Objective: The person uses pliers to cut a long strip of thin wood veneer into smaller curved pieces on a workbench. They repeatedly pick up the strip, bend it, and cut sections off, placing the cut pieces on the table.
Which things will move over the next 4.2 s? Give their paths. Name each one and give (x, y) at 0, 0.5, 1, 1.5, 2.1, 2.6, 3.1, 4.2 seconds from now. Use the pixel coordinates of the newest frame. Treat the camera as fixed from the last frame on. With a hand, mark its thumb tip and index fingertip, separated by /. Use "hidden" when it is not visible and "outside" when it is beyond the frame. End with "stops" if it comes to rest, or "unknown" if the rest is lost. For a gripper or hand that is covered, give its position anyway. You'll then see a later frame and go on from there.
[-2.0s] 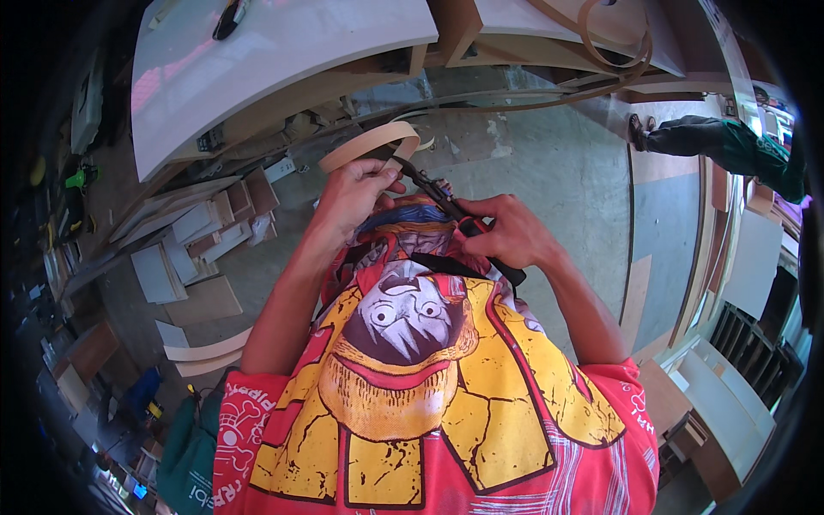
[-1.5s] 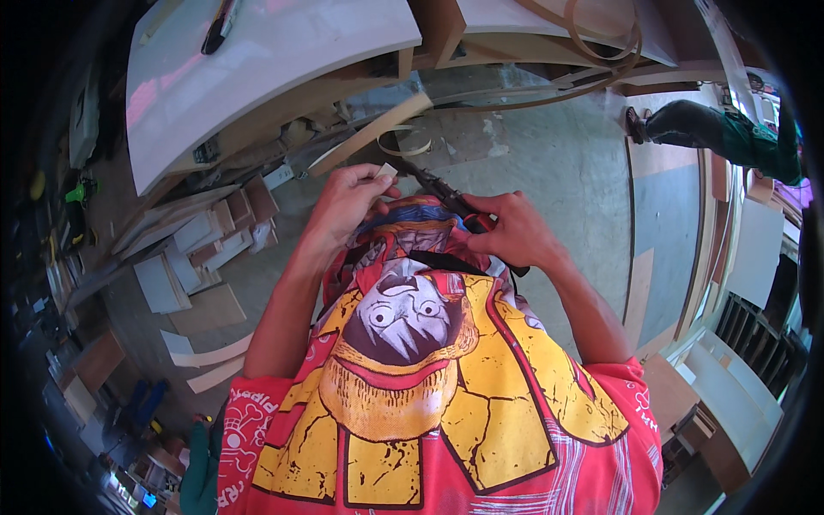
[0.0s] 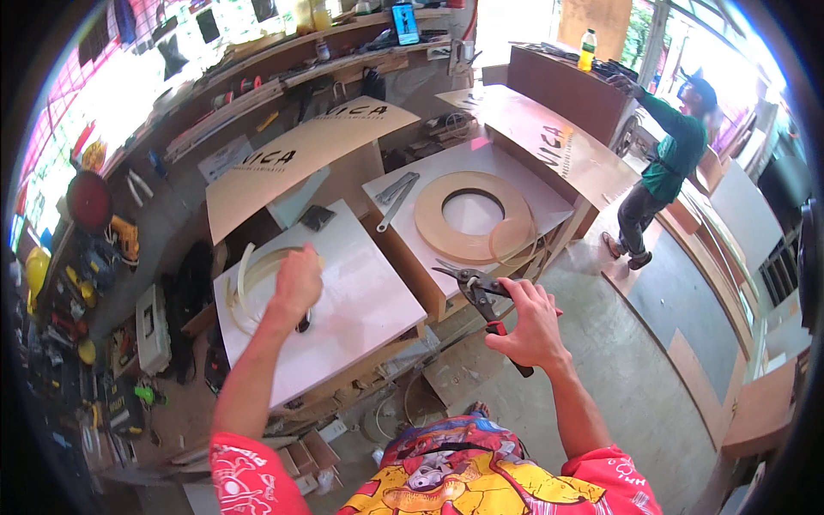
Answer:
red and black cutting pliers: (489, 306) (431, 232) (459, 214) (444, 223) stops
long veneer strip: (496, 322) (496, 322) (496, 322) (496, 322) (520, 290) (505, 311) (518, 304) (488, 276)
curved veneer piece: hidden hidden (284, 465) (328, 459) (346, 421) (390, 370) hidden (430, 377)
curved veneer piece: (251, 315) (311, 295) stops
left hand: (312, 265)/(308, 260) (363, 293)/(361, 290) outside (322, 474)/(325, 482) (427, 422)/(425, 421) (468, 377)/(458, 367) (475, 376)/(468, 383) (385, 349)/(375, 353)
right hand: (493, 336)/(504, 282) (436, 256)/(451, 214) (462, 225)/(464, 193) (495, 353)/(493, 351) (497, 309)/(500, 309) (492, 313)/(486, 315) (518, 339)/(514, 308) (555, 282)/(553, 301)

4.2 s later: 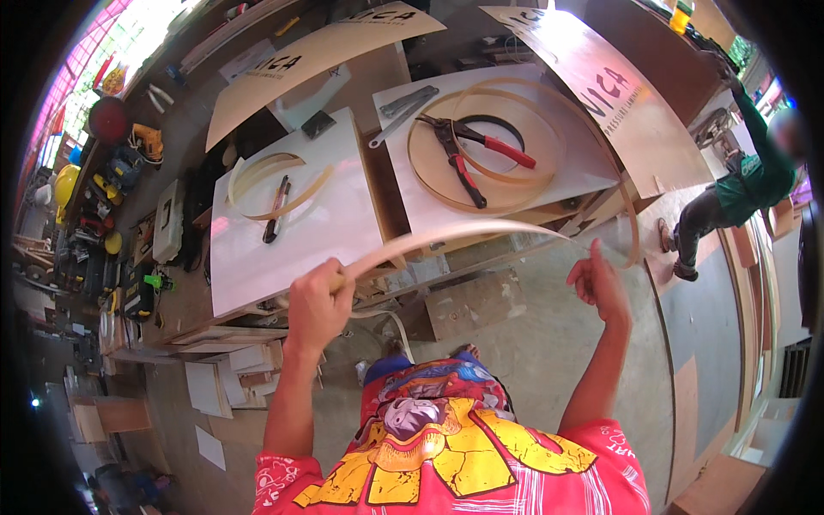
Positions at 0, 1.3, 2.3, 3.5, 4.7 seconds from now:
long veneer strip: (476, 227) (375, 178) (377, 178) (494, 241) (498, 335)
curved veneer piece: (393, 322) hidden hidden (359, 366) (361, 390)
left hand: (351, 277)/(339, 280) (350, 265)/(329, 259) (350, 266)/(328, 261) (386, 350)/(386, 346) (397, 365)/(391, 361)
right hand: (580, 255)/(572, 277) outside outside (563, 245)/(543, 222) (544, 351)/(544, 293)

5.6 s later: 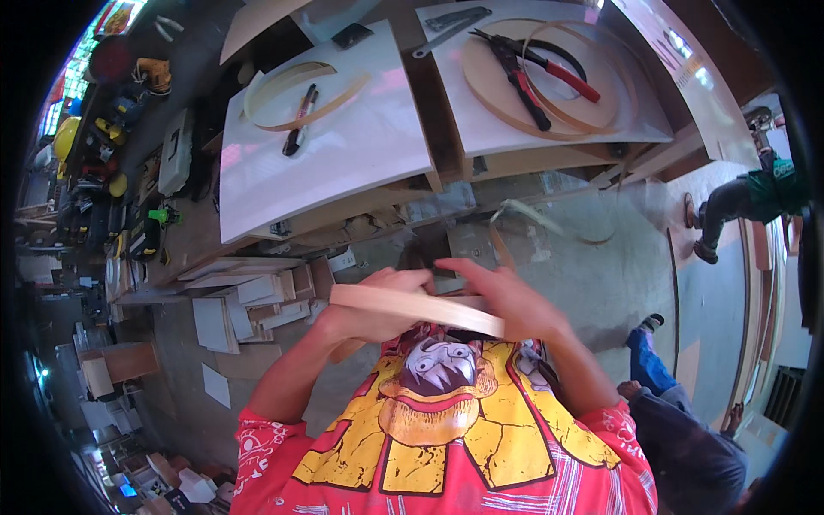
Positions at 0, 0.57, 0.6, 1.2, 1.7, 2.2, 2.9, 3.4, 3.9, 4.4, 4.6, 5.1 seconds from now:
long veneer strip: (418, 306) (452, 301) (535, 276) (449, 206) (442, 231) (435, 221) (373, 244) (418, 323) (455, 287) (403, 239) (386, 216) (574, 199)
curved veneer piece: (345, 348) (338, 350) (343, 349) (397, 231) (397, 198) (417, 202) (355, 240) (403, 327) (454, 293) (366, 307) (352, 311) (366, 318)
left hand: (429, 310)/(425, 297) (411, 317)/(406, 320) (421, 309)/(417, 311) (375, 189)/(374, 149) (390, 171)/(395, 142) (413, 174)/(401, 151) (210, 190)/(219, 192) (259, 290)/(258, 285) (441, 296)/(428, 299) (362, 248)/(355, 280) (352, 222)/(351, 258) (397, 199)/(405, 182)
right hand: (456, 321)/(444, 264) (502, 319)/(476, 275) (480, 326)/(452, 281) (474, 271)/(455, 283) (462, 252)/(456, 259) (449, 258)/(450, 262) (503, 277)/(492, 269) (489, 303)/(480, 299) (478, 282)/(477, 278) (435, 253)/(418, 222) (430, 203)/(413, 191) (433, 184)/(425, 181)

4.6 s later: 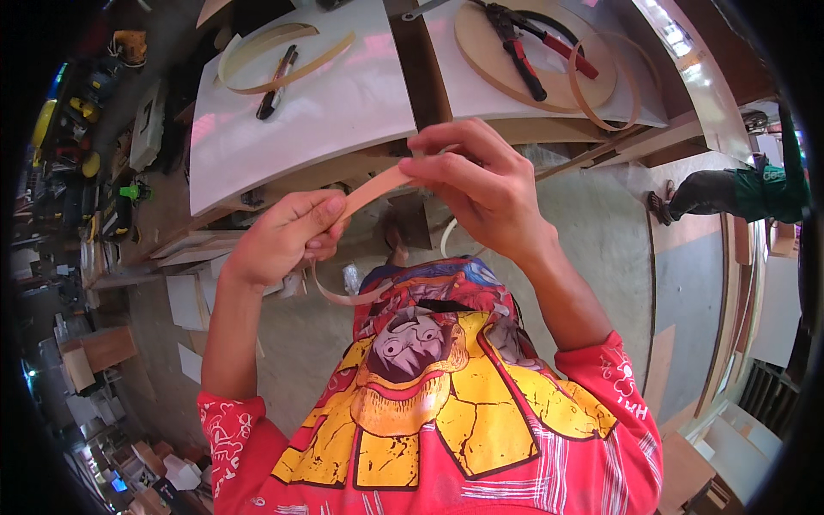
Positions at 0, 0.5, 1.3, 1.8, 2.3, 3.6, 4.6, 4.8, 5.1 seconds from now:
red and black cutting pliers: (525, 39) (525, 39) (523, 44) (400, 195) (409, 189) (399, 180) (514, 55) (511, 51) (505, 36)
long veneer strip: (376, 188) (573, 180) (461, 117) (455, 101) (514, 89) (492, 103) (464, 198) stops
curved veneer piece: (337, 296) (351, 301) (267, 338) (260, 322) (254, 349) (261, 356) (269, 332) (258, 342) (172, 318)
curved veneer piece: hidden hidden hidden hidden hidden hidden (264, 329) (258, 309) (189, 302)
left hand: (337, 195)/(335, 235) (386, 169)/(397, 151) (293, 117)/(291, 121) (305, 90)/(304, 101) (321, 90)/(321, 109) (318, 107)/(321, 130) (268, 183)/(279, 175) (222, 207)/(232, 186) (46, 264)/(46, 233)
right hand: (427, 176)/(410, 162) (428, 154)/(419, 150) (523, 73)/(543, 46) (436, 268)/(416, 196) (422, 243)/(405, 197) (408, 226)/(415, 190) (501, 72)/(520, 27) (497, 65)/(518, 17) (507, 54)/(526, 28)

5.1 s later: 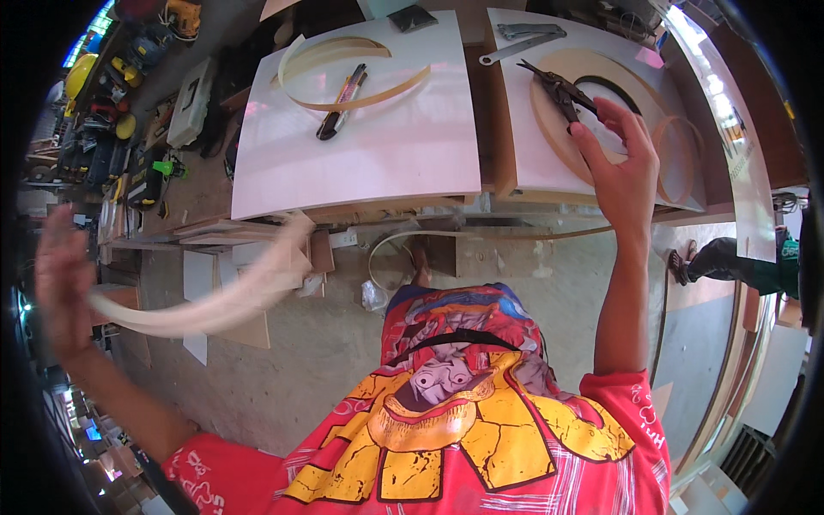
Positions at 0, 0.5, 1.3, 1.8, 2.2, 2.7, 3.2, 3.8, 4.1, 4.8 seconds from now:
long veneer strip: (489, 236) (489, 236) (489, 236) (489, 236) (492, 246) (450, 274) (437, 267) (408, 291) (381, 296) (286, 326)
curved veneer piece: (206, 315) (232, 152) (318, 235) (348, 261) (410, 275) (473, 290) (346, 300) (344, 302) (315, 304) (224, 294)
curved veneer piece: (225, 303) (249, 168) (393, 139) stops
left hand: (75, 238)/(78, 203) (346, 106)/(350, 90) (160, 322)/(160, 321) (421, 319)/(411, 315) (385, 335)/(380, 335) (456, 240)/(463, 249) (323, 280)/(327, 274) (307, 268)/(317, 259) (253, 268)/(260, 258) (168, 273)/(171, 259)
right hand: (576, 127)/(597, 102) (602, 185)/(614, 173) (581, 248)/(592, 247) (560, 236)/(563, 214) (573, 257)/(567, 254) (563, 256)/(550, 255) (591, 267)/(579, 247) (464, 306)/(472, 312) (521, 294)/(525, 303) (555, 277)/(556, 268)

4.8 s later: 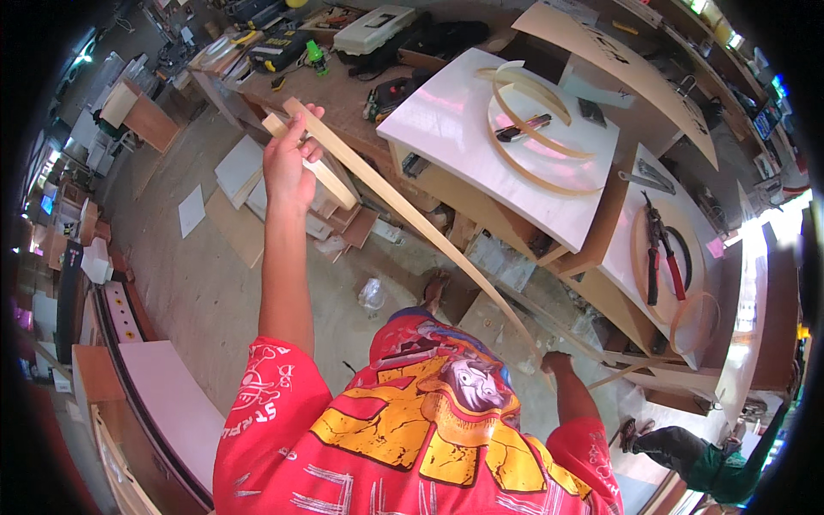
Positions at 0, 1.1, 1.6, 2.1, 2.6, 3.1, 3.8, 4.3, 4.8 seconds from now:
long veneer strip: (425, 225) (481, 194) (512, 206) (522, 216) (520, 217) (455, 200) (442, 212) (477, 303) (537, 295)
curved veneer piece: (322, 174) (471, 250) (513, 259) (543, 232) (545, 231) (471, 196) (450, 211) (494, 302) (470, 240)
left hand: (296, 112)/(306, 107) (480, 175)/(501, 170) (523, 210)/(524, 167) (545, 223)/(534, 198) (547, 219)/(536, 201) (351, 62)/(354, 50) (277, 83)/(285, 78) (307, 165)/(310, 161) (468, 329)/(473, 339)
right hand: (541, 374)/(545, 367) (506, 221)/(497, 213) (514, 234)/(529, 213) (530, 248)/(558, 225) (526, 258)/(563, 222) (536, 297)/(539, 267) (561, 313)/(563, 285) (549, 343)/(542, 321) (482, 349)/(487, 336)

